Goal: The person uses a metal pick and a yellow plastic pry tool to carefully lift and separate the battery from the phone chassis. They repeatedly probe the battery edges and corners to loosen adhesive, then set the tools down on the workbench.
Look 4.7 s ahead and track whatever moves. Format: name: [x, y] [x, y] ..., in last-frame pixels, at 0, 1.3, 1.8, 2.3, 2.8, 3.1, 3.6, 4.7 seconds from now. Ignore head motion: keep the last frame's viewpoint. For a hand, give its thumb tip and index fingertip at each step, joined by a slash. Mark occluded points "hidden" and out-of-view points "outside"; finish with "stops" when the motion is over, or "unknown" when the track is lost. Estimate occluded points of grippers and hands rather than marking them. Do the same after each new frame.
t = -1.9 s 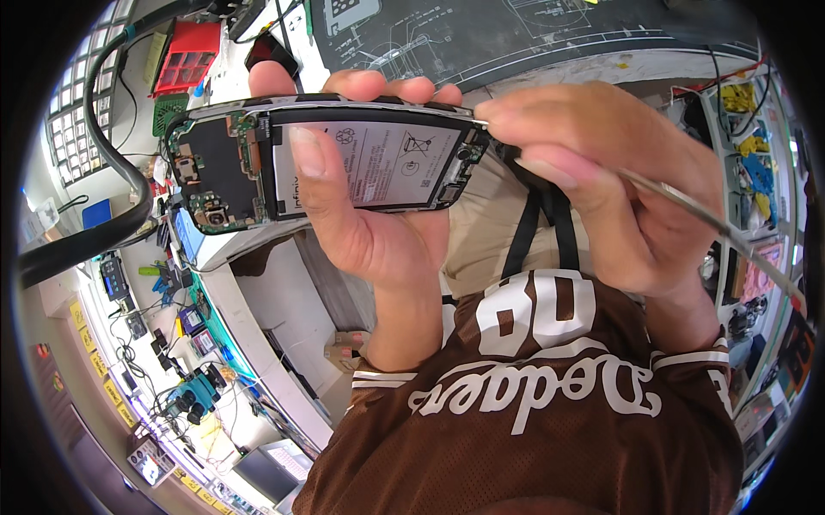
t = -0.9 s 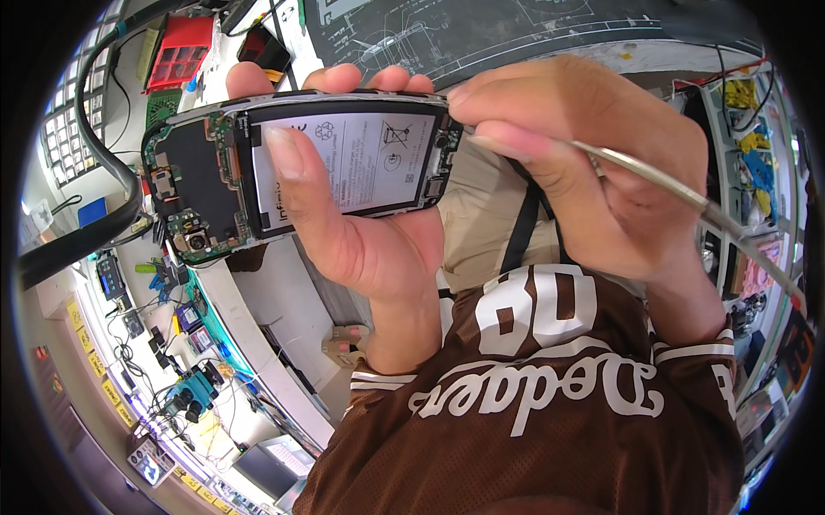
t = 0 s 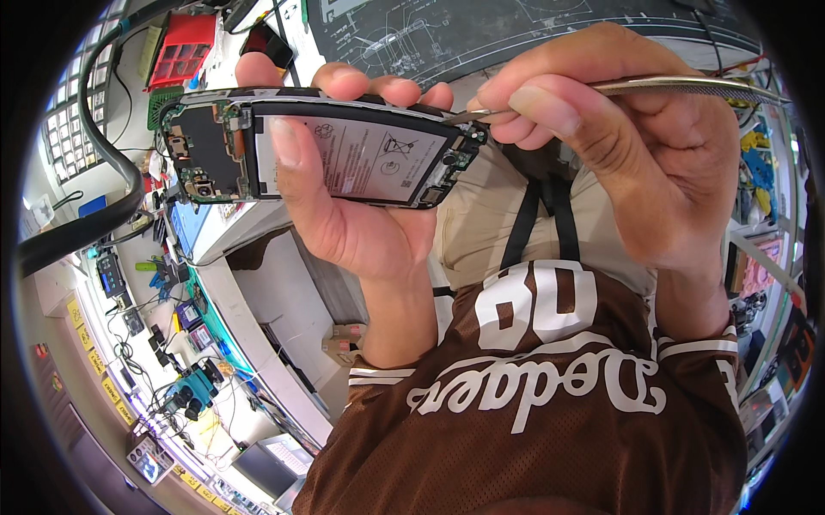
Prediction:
opened smartphone with exposed battery: [322, 152] [323, 116] [250, 169] [254, 187] [300, 136] [327, 127] [324, 137] [331, 134]
metal pick: [632, 85] outside [669, 187] [656, 108] [694, 115] outside outside outside
left hand: [264, 156]/[252, 67] [255, 99]/[284, 18] [200, 205]/[188, 90] [212, 215]/[189, 100] [233, 156]/[241, 57] [283, 120]/[291, 70] [280, 139]/[305, 86] [275, 127]/[314, 65]
right hand: [553, 82]/[511, 103] [495, 19]/[481, 37] [496, 114]/[433, 94] [465, 110]/[429, 94] [546, 68]/[461, 56] outside outside [524, 110]/[472, 32]

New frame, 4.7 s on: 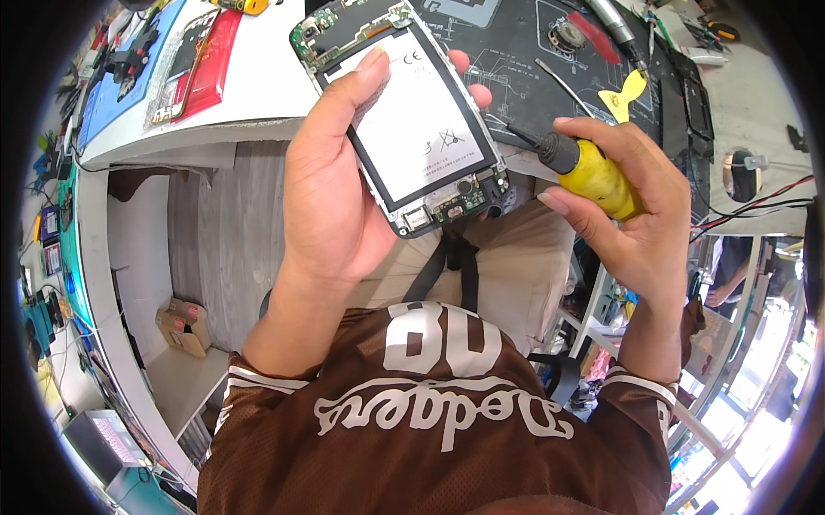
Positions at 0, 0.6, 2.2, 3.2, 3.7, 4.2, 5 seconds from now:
opened smartphone with exposed battery: [400, 113] [384, 114] [392, 121] [417, 132] [417, 126] [414, 128] [410, 125]
yellow bottle with black nozzle: [590, 174] [594, 183] [578, 161] [593, 164] [581, 140] [575, 134] [595, 182]
left hand: [360, 61]/[436, 44] [317, 55]/[414, 25] [351, 74]/[413, 51] [384, 82]/[446, 70] [387, 78]/[452, 73] [380, 81]/[446, 77] [374, 74]/[436, 62]
right hand: [558, 202]/[569, 133] [575, 205]/[579, 141] [573, 176]/[570, 101] [572, 162]/[593, 122] [571, 151]/[597, 126] [564, 147]/[592, 123] [583, 194]/[584, 129]

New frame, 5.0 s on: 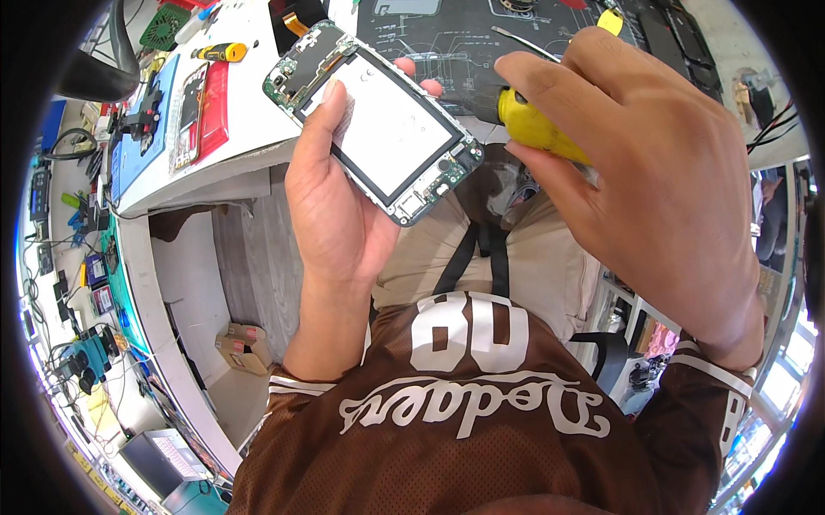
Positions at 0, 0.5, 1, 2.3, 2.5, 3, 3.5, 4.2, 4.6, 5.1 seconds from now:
opened smartphone with exposed battery: [374, 122] [367, 121] [399, 146] [430, 164] [430, 166] [443, 165] [436, 171] [430, 180] [430, 175] [402, 163]
yellow bottle with black nozzle: [534, 121] [594, 132] [612, 165] [652, 34] [647, 21] [644, 14] [643, 18] [642, 19] [653, 17] outside
left hand: [325, 89]/[385, 60] [311, 94]/[368, 60] [351, 111]/[411, 81] [382, 119]/[471, 97] [384, 120]/[472, 98] [398, 116]/[487, 101] [389, 123]/[483, 108] [386, 136]/[476, 120] [384, 139]/[477, 128] [359, 135]/[433, 113]
right hand: [550, 143]/[512, 72] [585, 157]/[569, 84] [579, 177]/[595, 121] [639, 20]/[661, 25] [637, 11]/[663, 17] outside/[659, 4] [624, 8]/[662, 10] [623, 11]/[657, 20] [642, 5]/[673, 22] outside

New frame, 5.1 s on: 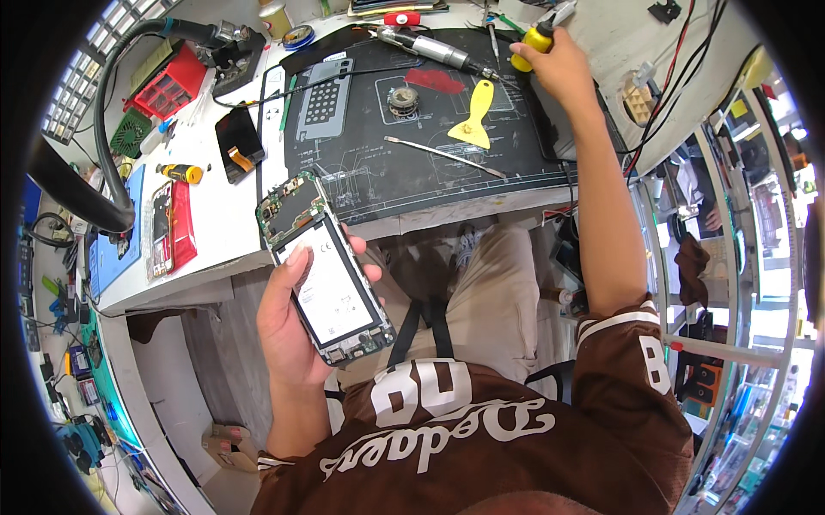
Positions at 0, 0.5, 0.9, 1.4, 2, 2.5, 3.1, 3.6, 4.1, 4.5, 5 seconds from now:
opened smartphone with exposed battery: [324, 270] [321, 263] [322, 243] [304, 240] [305, 239] [278, 248] [269, 261] [272, 264] stops
metal pick: [446, 154] [446, 154] [446, 154] [426, 138] [463, 139] [437, 255] [421, 282] [435, 277] [445, 263] [442, 260] [479, 161]
yellow bottle with black nozzle: [532, 46] [526, 43] [514, 45] stops
left hand: [291, 255]/[339, 229] [291, 246]/[333, 218] [298, 226]/[338, 203] [279, 227]/[318, 196] [277, 223]/[316, 193] [244, 255]/[286, 205] [225, 286]/[271, 218] [236, 276]/[277, 219] [246, 271]/[291, 221] [240, 270]/[289, 219] [233, 264]/[263, 221]
right hand: [511, 47]/[546, 41] [506, 44]/[538, 34] [490, 96]/[488, 84] [428, 141]/[433, 133] [479, 131]/[431, 129] [398, 254]/[385, 230] [382, 270]/[362, 250] [370, 262]/[355, 246] [380, 255]/[366, 246] [385, 256]/[370, 245] [436, 182]/[431, 195]

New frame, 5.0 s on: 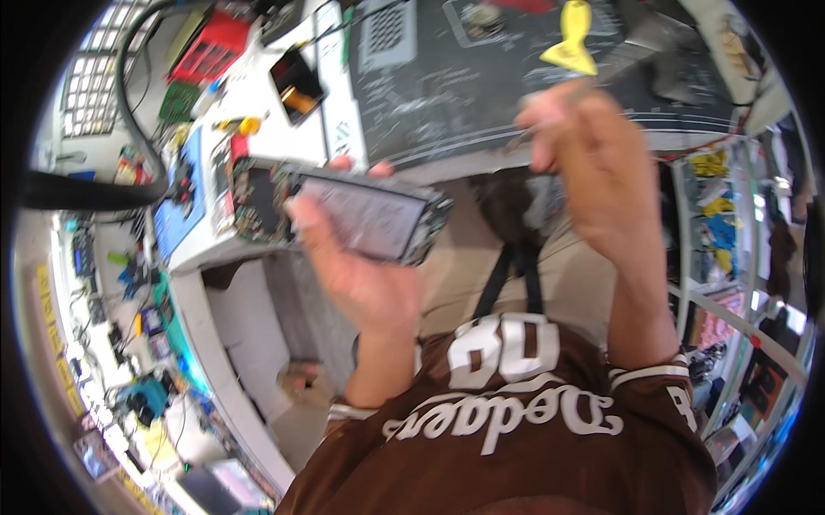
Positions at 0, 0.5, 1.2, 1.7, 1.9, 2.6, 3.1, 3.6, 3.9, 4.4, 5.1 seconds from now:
opened smartphone with exposed battery: [342, 210] [355, 179] [326, 169] [332, 190] [327, 192] [370, 167] [403, 153] [410, 141] [411, 150] [392, 171] [388, 180]
metal pick: [593, 84] [473, 84] stops
yellow plastic pry tool: [572, 39] [572, 39] [568, 28] [575, 23] [575, 22] [558, 197] [600, 215] [624, 190] [639, 199] [620, 214] [612, 173]
left hand: [289, 216]/[325, 162] [311, 171]/[340, 138] [295, 179]/[338, 125] [293, 197]/[341, 139] [293, 199]/[336, 143] [335, 171]/[387, 123] [387, 160]/[398, 98] [376, 148]/[422, 81] [359, 146]/[411, 59] [364, 169]/[396, 78] [351, 176]/[384, 90]
right hand: [538, 108]/[531, 124] [525, 52]/[531, 52] [563, 45]/[593, 36] [559, 37]/[595, 30] [557, 44]/[586, 40] [478, 198]/[494, 175] [522, 181]/[532, 176] [529, 171]/[537, 156] [535, 182]/[543, 159] [519, 181]/[525, 160] [508, 190]/[507, 171]

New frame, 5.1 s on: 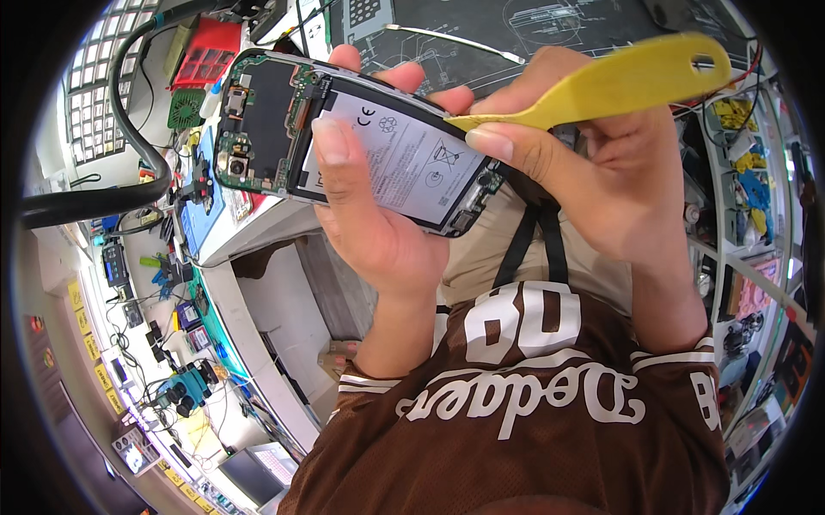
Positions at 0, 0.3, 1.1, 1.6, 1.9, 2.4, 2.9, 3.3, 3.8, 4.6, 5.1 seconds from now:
opened smartphone with exposed battery: [355, 142] [360, 127] [509, 155] [480, 163] [464, 156] [425, 150] [397, 153] [390, 158] [378, 148] [369, 150] [351, 129]
yellow plastic pry tool: [593, 93] [614, 151] [705, 95] [682, 219] [765, 135] [697, 183] [668, 211] [650, 198] [635, 170] outside outside
left hand: [305, 143]/[344, 57] [333, 112]/[363, 42] [443, 147]/[559, 67] [420, 123]/[534, 78] [408, 125]/[509, 62] [432, 158]/[460, 47] [423, 179]/[424, 58] [426, 182]/[412, 65] [414, 174]/[400, 59] [327, 140]/[362, 92] [315, 126]/[348, 82]
right hand: [489, 135]/[482, 113] [515, 143]/[510, 109] [692, 85]/[649, 47] [600, 218]/[584, 93] [686, 136]/[676, 78] [592, 159]/[573, 106] [549, 142]/[530, 104] [523, 133]/[504, 106] [506, 125]/[479, 103] outside/[614, 10] [494, 59]/[493, 44]

